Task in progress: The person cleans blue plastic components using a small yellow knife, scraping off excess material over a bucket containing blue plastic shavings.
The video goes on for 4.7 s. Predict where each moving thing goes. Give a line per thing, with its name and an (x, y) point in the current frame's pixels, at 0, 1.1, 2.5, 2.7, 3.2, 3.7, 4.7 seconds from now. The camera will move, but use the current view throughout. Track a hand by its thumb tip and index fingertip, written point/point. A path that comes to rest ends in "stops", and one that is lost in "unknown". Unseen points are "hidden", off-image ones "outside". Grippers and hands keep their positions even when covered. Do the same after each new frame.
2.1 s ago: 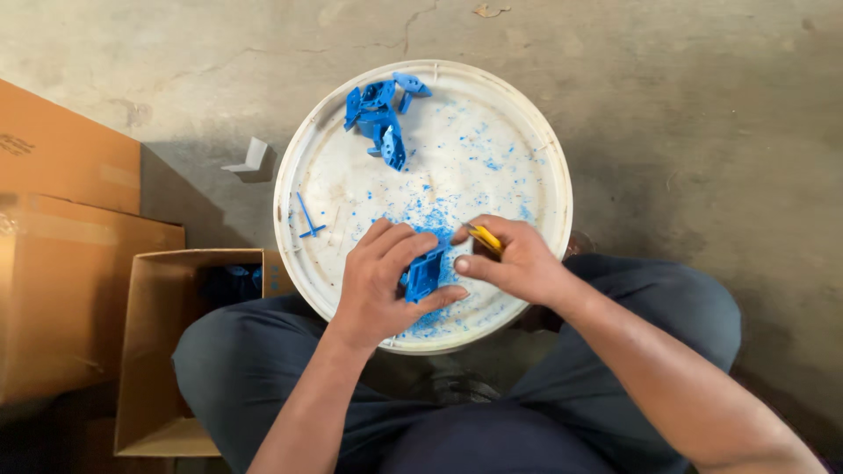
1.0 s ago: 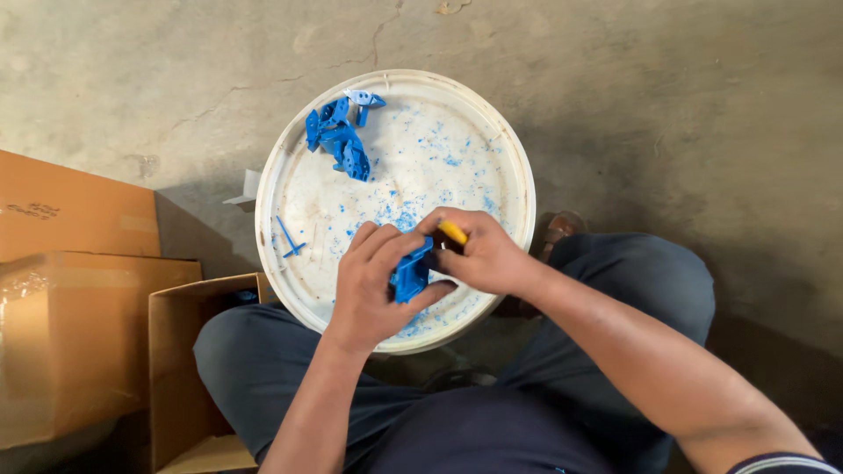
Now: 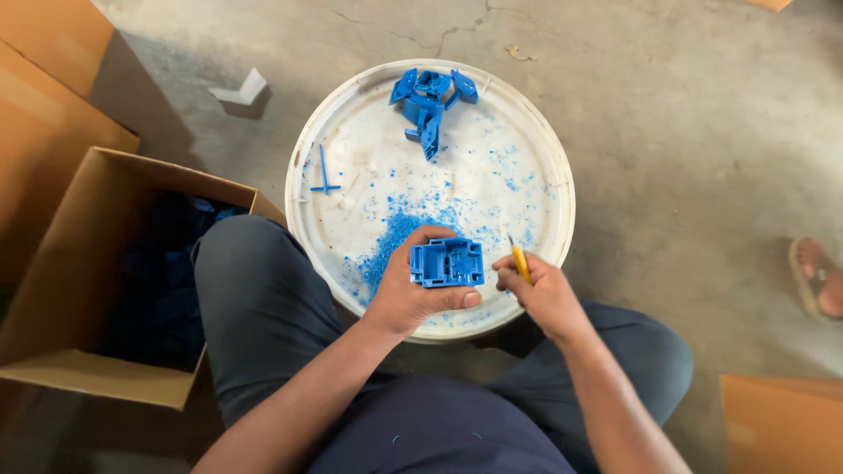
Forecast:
small yellow knife: (520, 262) (522, 246) (509, 263) (502, 261) (482, 253) (477, 282) (501, 258)
blue plastic component: (447, 262) (470, 254) (466, 269) (446, 257) (444, 258) (442, 253) (446, 264)
left hand: (475, 299)/(458, 243) (468, 278)/(454, 238) (471, 295)/(449, 227) (454, 271)/(444, 235) (446, 275)/(439, 238) (442, 270)/(437, 235) (444, 282)/(456, 243)
right hand: (501, 272)/(497, 267) (493, 248)/(493, 244) (499, 272)/(487, 264) (493, 261)/(490, 248) (482, 258)/(480, 245) (477, 287)/(478, 280) (475, 270)/(480, 248)

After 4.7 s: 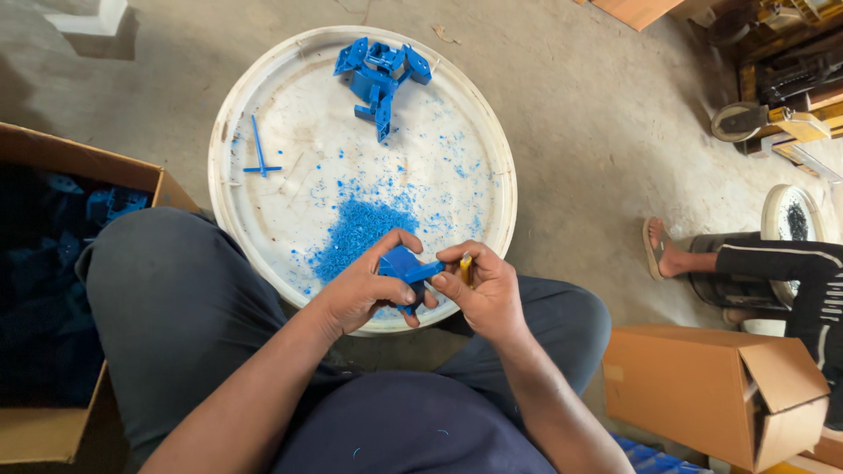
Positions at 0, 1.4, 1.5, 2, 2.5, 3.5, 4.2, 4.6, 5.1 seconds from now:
small yellow knife: (465, 269) (445, 287) (447, 285) (443, 292) (450, 285) (444, 55) (428, 194) (422, 235) (429, 224)
blue plastic component: (407, 274) (396, 286) (396, 286) (395, 286) (392, 281) hidden hidden hidden hidden
blue plastic component: (371, 84) (371, 84) (371, 84) (371, 84) (371, 84) (371, 84) (382, 196) (385, 218) (367, 250)
left hand: (410, 295)/(417, 251) (403, 287)/(414, 265) (402, 284)/(415, 267) (404, 277)/(417, 269) (397, 271)/(412, 261) (418, 219)/(408, 217) (381, 203)/(358, 177) (387, 220)/(381, 199) (381, 244)/(381, 229)
right hand: (438, 281)/(441, 257) (410, 298)/(438, 294) (409, 296)/(438, 294) (409, 295)/(440, 299) (415, 289)/(431, 300) (418, 46)/(420, 56) (406, 201)/(415, 206) (401, 245)/(391, 230) (415, 230)/(411, 210)

